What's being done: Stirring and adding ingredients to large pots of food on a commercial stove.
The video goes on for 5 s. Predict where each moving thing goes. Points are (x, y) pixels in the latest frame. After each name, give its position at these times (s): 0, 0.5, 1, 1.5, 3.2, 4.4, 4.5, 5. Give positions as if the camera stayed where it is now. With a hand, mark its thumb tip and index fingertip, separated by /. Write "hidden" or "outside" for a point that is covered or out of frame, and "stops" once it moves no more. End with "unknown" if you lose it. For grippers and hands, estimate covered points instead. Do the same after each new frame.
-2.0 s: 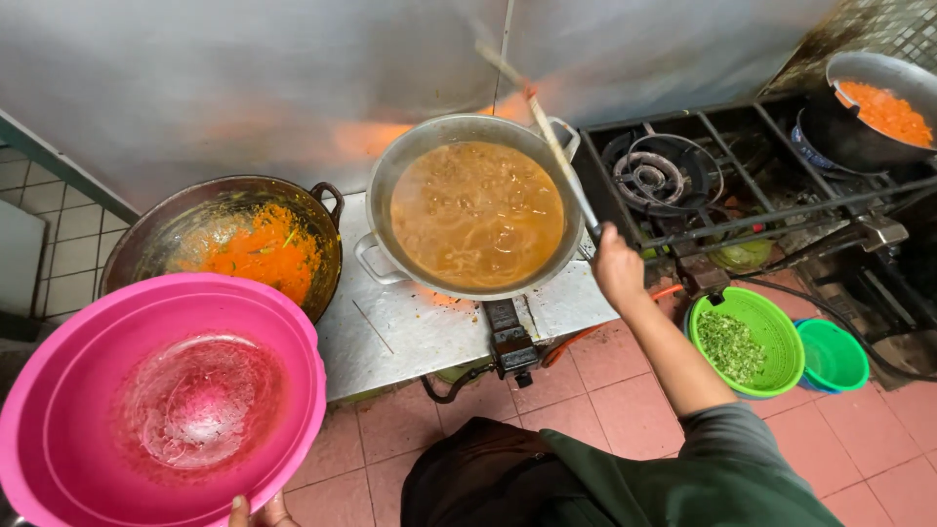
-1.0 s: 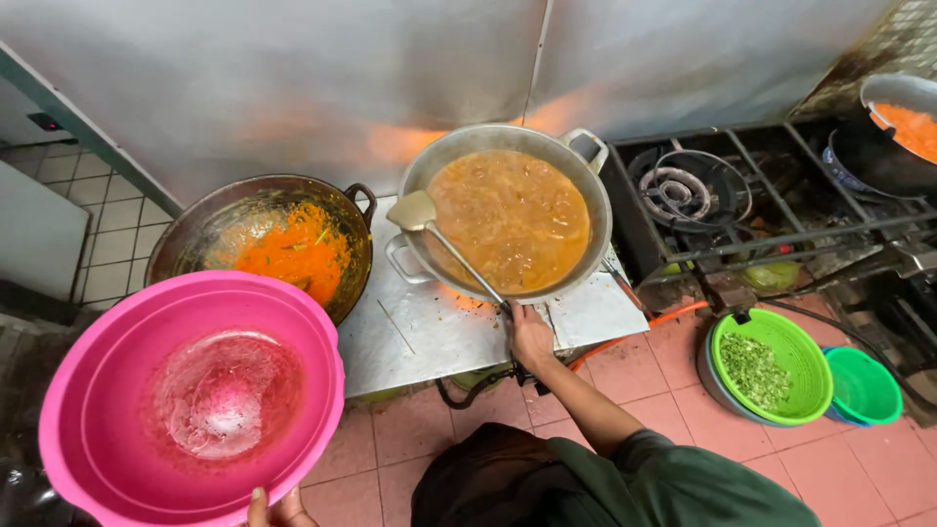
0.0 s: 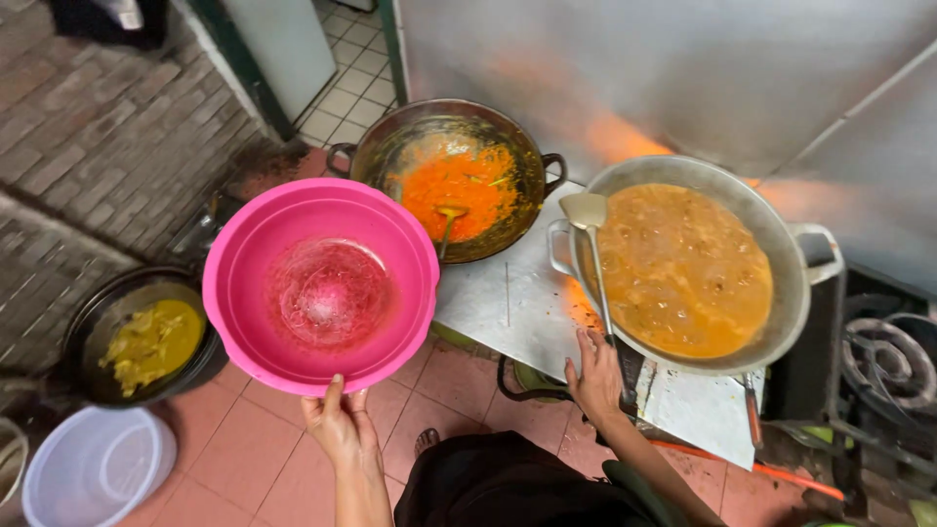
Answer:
pink plastic basin: (322, 285) (231, 420) outside outside outside stops
left hand: (336, 376)/(321, 374) (294, 466)/(284, 467) outside outside unknown
right hand: (568, 361)/(580, 331) (380, 356)/(375, 342) (314, 427)/(315, 427) (289, 447)/(291, 447) outside outside outside outside

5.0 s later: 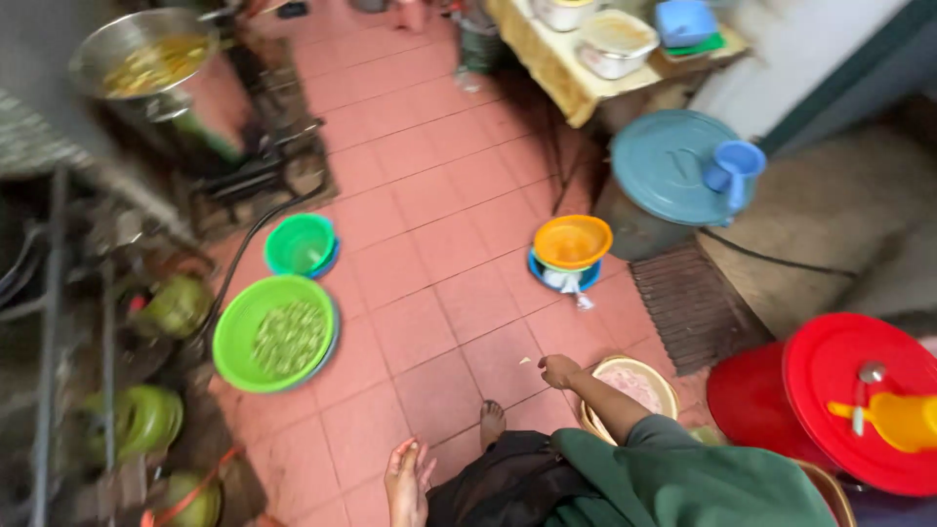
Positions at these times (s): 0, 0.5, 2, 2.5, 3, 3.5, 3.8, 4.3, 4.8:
translucent square container lid: (618, 32) (618, 32) (614, 124) (563, 84) stops
large metal serving spoon: hidden hidden hidden (624, 89) (617, 113) (615, 105) (633, 103) (624, 109) (626, 109)
left hand: (415, 443)/(415, 436) (429, 294)/(433, 293) (544, 129)/(548, 132) (576, 124)/(579, 128) (582, 121)/(582, 124) (585, 115)/(585, 117) (578, 122)/(580, 126) (581, 134)/(587, 130) (590, 124)/(589, 124)
right hand: (545, 374)/(540, 365) (575, 363)/(575, 359) (596, 106)/(590, 107) (624, 94)/(627, 99) (624, 121)/(627, 120) (627, 113)/(626, 114) (639, 110)/(641, 113) (631, 113)/(630, 116) (627, 116)/(627, 120)

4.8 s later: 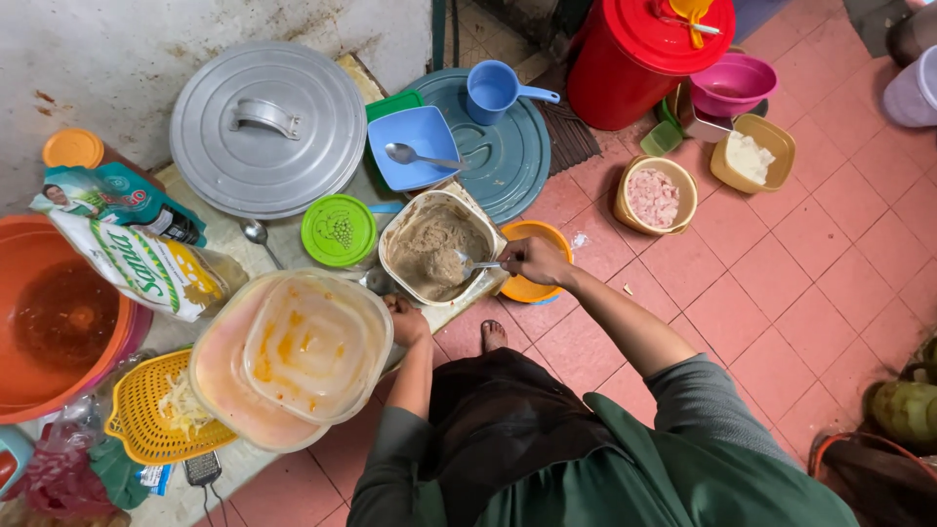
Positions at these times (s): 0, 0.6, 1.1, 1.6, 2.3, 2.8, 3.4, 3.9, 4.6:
large metal serving spoon: (474, 265) (475, 254) (445, 288) (445, 279) (550, 259) (715, 284) outside outside outside
left hand: (401, 296)/(398, 297) (436, 300)/(426, 300) (489, 344)/(489, 336) (417, 344)/(417, 334) (491, 263)/(516, 271) (648, 216)/(671, 241) (845, 159)/(842, 196) outside outside
right hand: (504, 268)/(501, 265) (503, 265)/(499, 261) (468, 303)/(464, 294) (464, 294)/(462, 286) (578, 288)/(574, 283) (732, 319)/(728, 311) outside outside outside

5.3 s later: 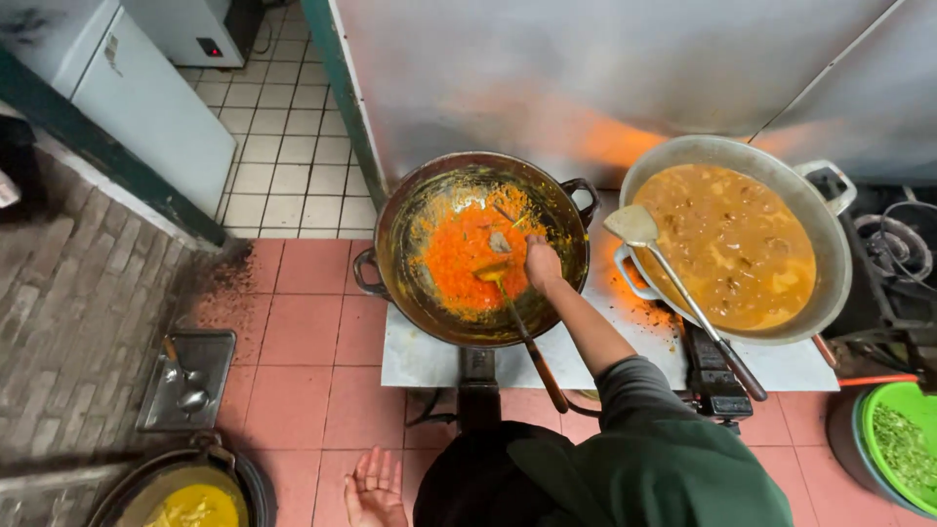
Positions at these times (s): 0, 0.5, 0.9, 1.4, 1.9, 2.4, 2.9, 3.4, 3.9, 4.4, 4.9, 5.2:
spatula with wooden handle: (521, 329) (521, 329) (521, 329) (536, 300) (531, 281) (513, 276) (543, 240) (549, 250) (502, 204) (522, 285) (477, 266) (578, 240)
large metal serving spoon: (512, 230) (502, 258) (430, 321) (389, 317) (395, 318) (392, 319) (393, 325) (391, 321) (397, 318) (373, 316) (386, 310) (386, 317)
left hand: (344, 474)/(365, 451) (422, 375)/(432, 371) (423, 368)/(433, 371) (387, 366)/(398, 366) (390, 371)/(403, 371) (390, 371)/(402, 371) (394, 373)/(406, 374) (393, 370)/(406, 371) (396, 369)/(408, 370) (379, 364)/(390, 362) (384, 365)/(397, 364) (386, 369)/(397, 367)
right hand: (532, 249)/(527, 236) (503, 277)/(501, 264) (473, 343)/(489, 320) (551, 352)/(561, 347) (544, 318)/(551, 317) (543, 306)/(548, 313) (567, 270)/(571, 273) (559, 270)/(569, 274) (547, 214)/(557, 220) (554, 273)/(568, 273) (531, 280)/(538, 280) (582, 252)/(593, 250)

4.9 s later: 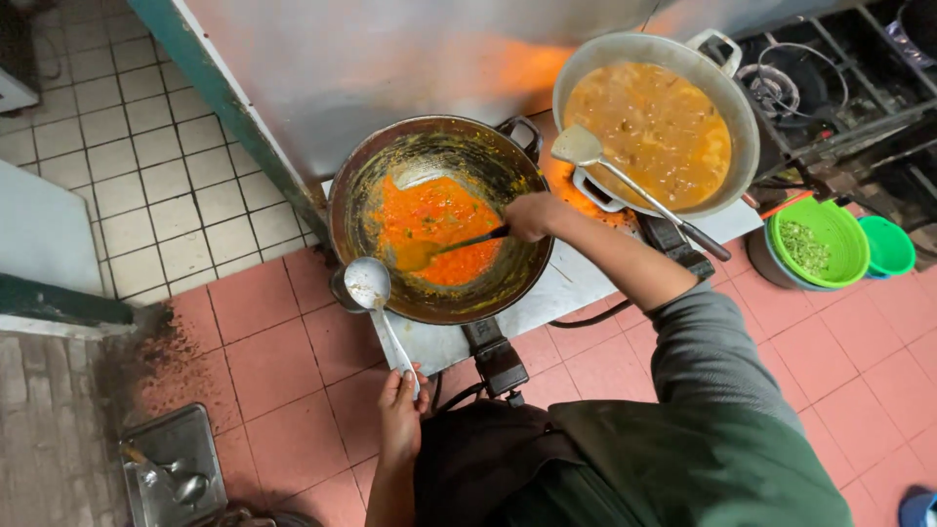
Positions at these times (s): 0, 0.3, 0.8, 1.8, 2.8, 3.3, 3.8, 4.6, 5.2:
spatula with wooden handle: (461, 244) (553, 188) (452, 172) (555, 237) (475, 234) (517, 284) (501, 303) (527, 289) (543, 297)
large metal serving spoon: (385, 321) (386, 328) (388, 325) (372, 338) (392, 341) (381, 345) (375, 349) (387, 352) (395, 352)
left hand: (407, 376)/(417, 370) (408, 379)/(417, 373) (408, 377)/(418, 372) (399, 390)/(408, 383) (410, 394)/(421, 388) (400, 402)/(411, 395) (391, 407)/(402, 399) (411, 407)/(420, 397) (422, 406)/(430, 396)
right hand: (518, 240)/(523, 238) (559, 198)/(568, 193) (506, 172)/(503, 162) (576, 228)/(584, 228) (513, 263)/(507, 258) (545, 317)/(544, 297) (535, 327)/(530, 310) (557, 311)/(553, 292) (563, 307)/(554, 299)

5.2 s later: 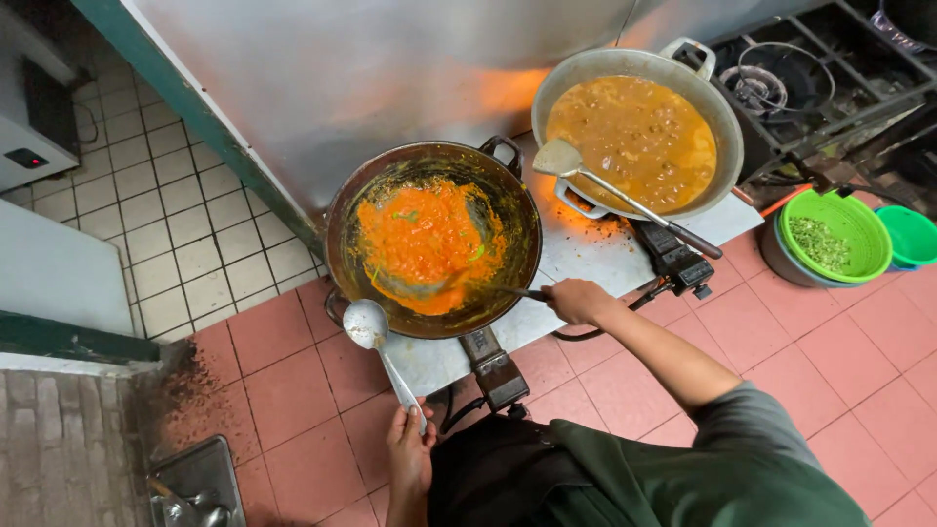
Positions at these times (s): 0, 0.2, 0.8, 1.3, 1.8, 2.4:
steel spatula with black handle: (624, 198) (624, 198) (624, 198) (613, 202) (615, 188) (644, 176)
spatula with wooden handle: (509, 290) (495, 255) (533, 273) stops
large metal serving spoon: (385, 360) (388, 360) (432, 332) (472, 304) (509, 301) (490, 383)
left hand: (414, 409)/(423, 399) (418, 408)/(425, 398) (443, 384)/(450, 376) (493, 345)/(497, 341) (541, 344)/(542, 336) (532, 411)/(530, 405)
right hand: (542, 301)/(535, 295) (531, 275)/(524, 260) (561, 298)/(568, 278) (688, 249)/(700, 223) (681, 237)/(690, 227) (697, 211)/(694, 204)

